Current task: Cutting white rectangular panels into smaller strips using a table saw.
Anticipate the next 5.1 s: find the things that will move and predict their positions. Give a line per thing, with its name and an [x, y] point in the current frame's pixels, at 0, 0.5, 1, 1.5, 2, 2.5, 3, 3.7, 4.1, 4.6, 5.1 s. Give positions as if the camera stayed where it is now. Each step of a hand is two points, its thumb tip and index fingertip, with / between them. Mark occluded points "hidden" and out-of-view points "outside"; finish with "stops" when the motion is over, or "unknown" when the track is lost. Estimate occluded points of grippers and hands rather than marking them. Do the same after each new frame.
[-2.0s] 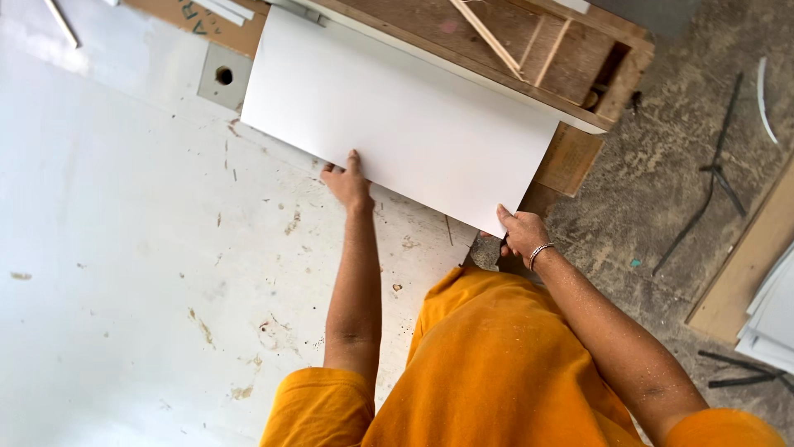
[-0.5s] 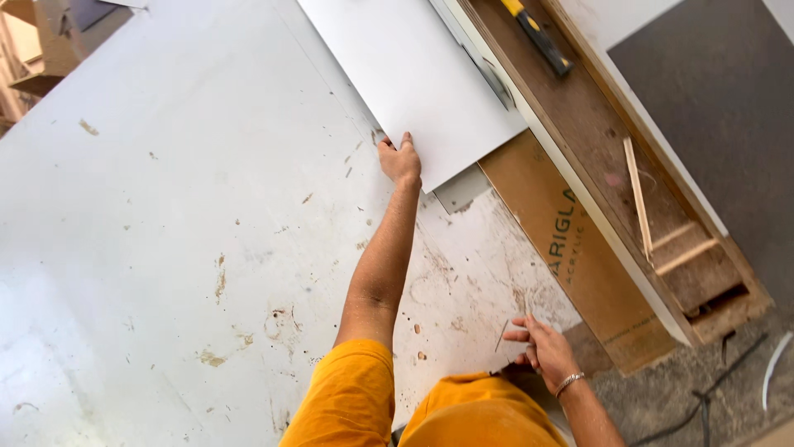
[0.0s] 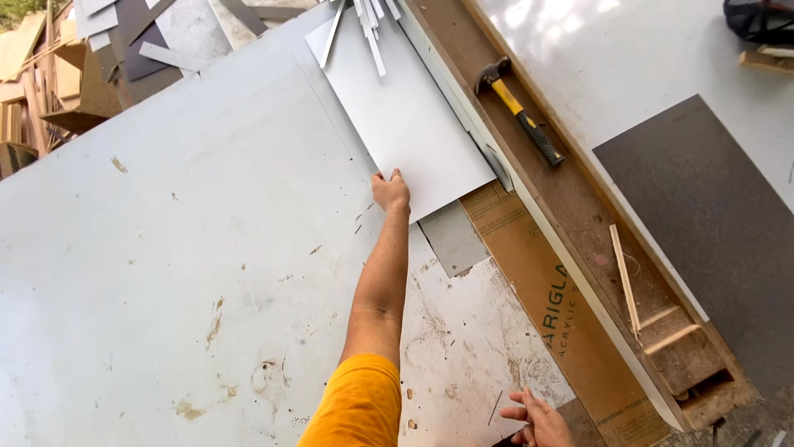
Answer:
white rectangular panel: [397, 112] [459, 272] [528, 370] [593, 394] [576, 368] [545, 320] [514, 281] [465, 202] [434, 153] [390, 98] [479, 289]
left hand: [394, 170]/[382, 174] [477, 352]/[465, 341] [449, 330]/[442, 331] [527, 357]/[497, 343] [504, 327]/[475, 315] [475, 282]/[448, 271] [508, 347]/[487, 340] [467, 280]/[457, 282] [433, 213]/[424, 216] [398, 160]/[382, 165] [507, 386]/[498, 382]
right hand: [527, 386]/[508, 396] [520, 403]/[513, 399] outside outside outside outside [565, 401]/[558, 415] [526, 391]/[520, 395] [544, 411]/[535, 412] [543, 395]/[531, 397] [533, 420]/[527, 422]

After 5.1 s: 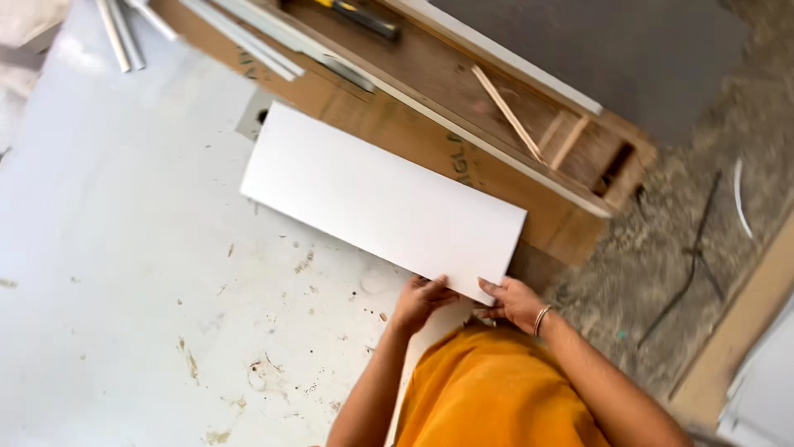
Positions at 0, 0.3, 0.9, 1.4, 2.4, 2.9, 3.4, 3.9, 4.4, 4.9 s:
white rectangular panel: [382, 201] [464, 244] [529, 230] [486, 202] [399, 158] [354, 132] [282, 99] [235, 69] [268, 123] [446, 225]
left hand: [442, 270]/[436, 271] [390, 251]/[385, 258] [455, 233]/[454, 243] [409, 206]/[410, 216] [444, 225]/[438, 233] [394, 197]/[392, 207] [319, 160]/[316, 168] [263, 124]/[257, 134] [319, 182]/[318, 182] [383, 240]/[379, 241]
right hand: [481, 282]/[481, 287] [557, 340]/[556, 336] [620, 315]/[617, 334] [576, 287]/[575, 310] [487, 236]/[486, 258] [493, 262]/[489, 272] [488, 266]/[481, 278] [487, 263]/[480, 275] [481, 267]/[476, 271] [556, 313]/[556, 312]

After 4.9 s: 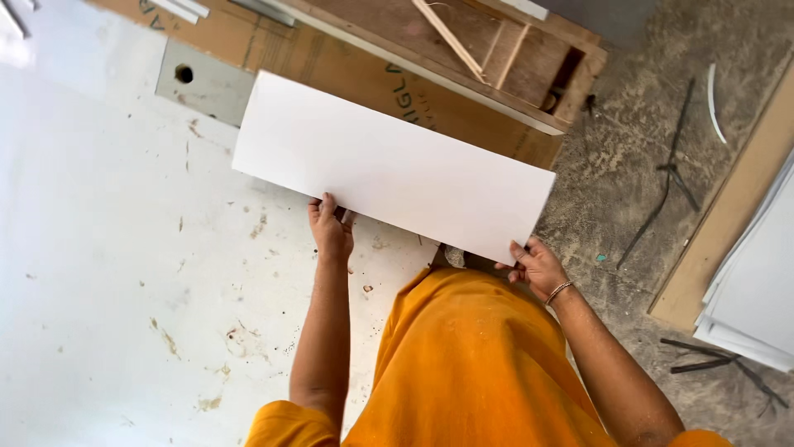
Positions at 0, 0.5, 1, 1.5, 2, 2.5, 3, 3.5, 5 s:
white rectangular panel: [392, 169] [412, 116] [472, 221] [494, 179] [476, 156] [416, 128] [349, 104] [304, 89] [210, 106]
left hand: [328, 193]/[326, 195] [314, 177]/[294, 125] [567, 195]/[565, 188] [433, 193]/[411, 200] [408, 174]/[398, 181] [347, 150]/[341, 158] [418, 179]/[414, 187] [370, 160]/[370, 168] [293, 159]/[287, 157]
right hand: [511, 243]/[513, 243] [771, 238]/[775, 198] [591, 293]/[587, 280] [597, 252]/[593, 256] [573, 234]/[572, 243] [515, 209]/[515, 217] [454, 183]/[455, 196] [450, 204]/[450, 213] [416, 201]/[420, 206]

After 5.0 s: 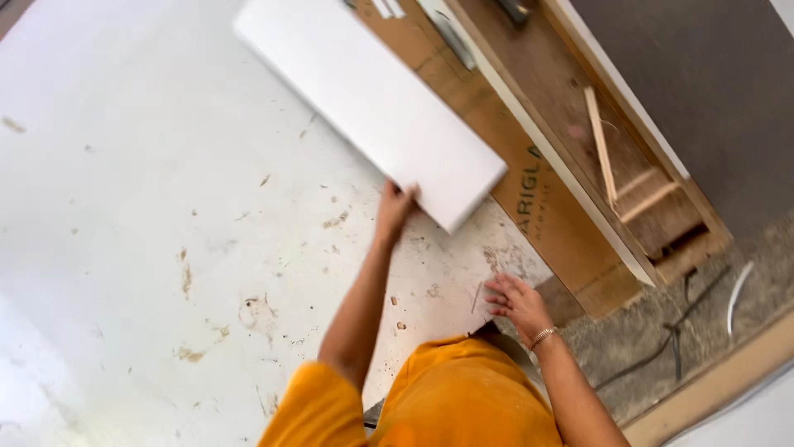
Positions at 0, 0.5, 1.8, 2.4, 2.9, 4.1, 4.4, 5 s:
white rectangular panel: [370, 99] [493, 242] [530, 200] [486, 149] [477, 143] [422, 68] [373, 9] [346, 34]
left hand: [416, 183]/[404, 174] [411, 207]/[406, 207] [455, 185]/[444, 175] [517, 242]/[510, 252] [508, 235]/[501, 248] [428, 126]/[424, 139] [392, 82]/[389, 95] [381, 121]/[385, 127]
right hand: [501, 275]/[496, 278] [553, 353]/[553, 353] [589, 313]/[574, 323] [554, 260]/[538, 274] [541, 269]/[534, 276] [523, 281]/[511, 286] [513, 285]/[503, 291] [509, 276]/[498, 279]

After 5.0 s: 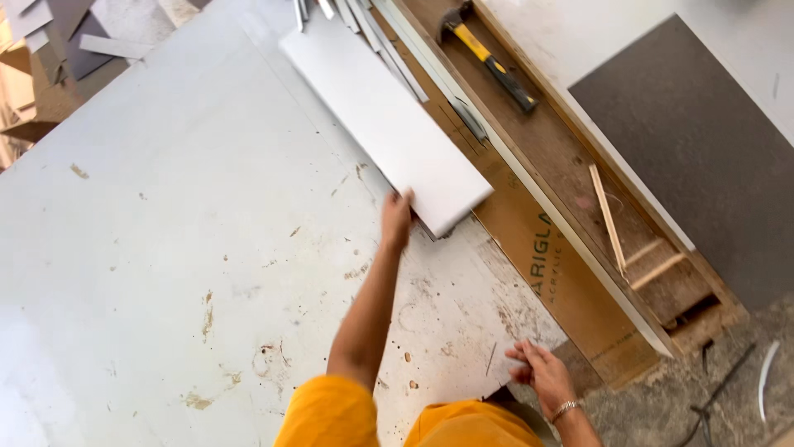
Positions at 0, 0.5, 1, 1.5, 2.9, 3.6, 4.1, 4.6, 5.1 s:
white rectangular panel: [385, 122] [489, 294] [589, 323] [573, 298] [469, 175] [414, 100] [410, 134] [517, 298] [602, 344]
left hand: [409, 192]/[412, 197] [428, 280]/[421, 282] [523, 289]/[518, 291] [504, 262]/[495, 265] [496, 265]/[492, 270] [415, 159]/[414, 163] [441, 215]/[436, 215] [482, 301]/[475, 301] [540, 312]/[534, 308]
right hand: [526, 342]/[515, 345] [571, 410]/[572, 414] outside [640, 424]/[630, 434] [522, 280]/[516, 292] [548, 350]/[535, 356] [547, 348]/[539, 353] [583, 414]/[578, 411] outside

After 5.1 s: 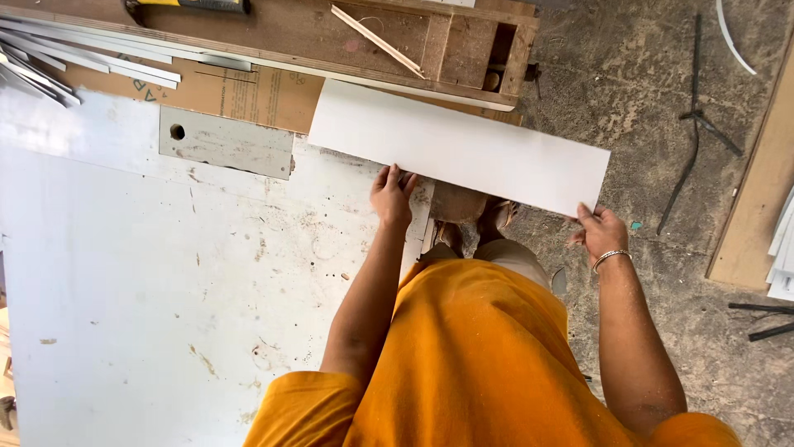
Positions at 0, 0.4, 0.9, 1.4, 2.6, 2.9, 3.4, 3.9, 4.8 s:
white rectangular panel: [459, 148] [457, 140] [408, 128] [327, 112] [186, 90] [156, 81] [195, 117] [384, 175] [492, 135]
left hand: [392, 166]/[391, 167] [392, 160]/[388, 164] [344, 149]/[342, 154] [296, 150]/[293, 151] [245, 133]/[247, 136] [204, 122]/[208, 126] [264, 158]/[281, 161] [301, 177]/[312, 176] [402, 147]/[399, 151]
right hand: [580, 204]/[584, 206] [579, 186]/[583, 193] [525, 172]/[531, 184] [439, 155]/[448, 167] [407, 187]/[415, 198] [421, 186]/[424, 198] [404, 184]/[409, 192] [503, 209]/[506, 211] [621, 179]/[625, 184]

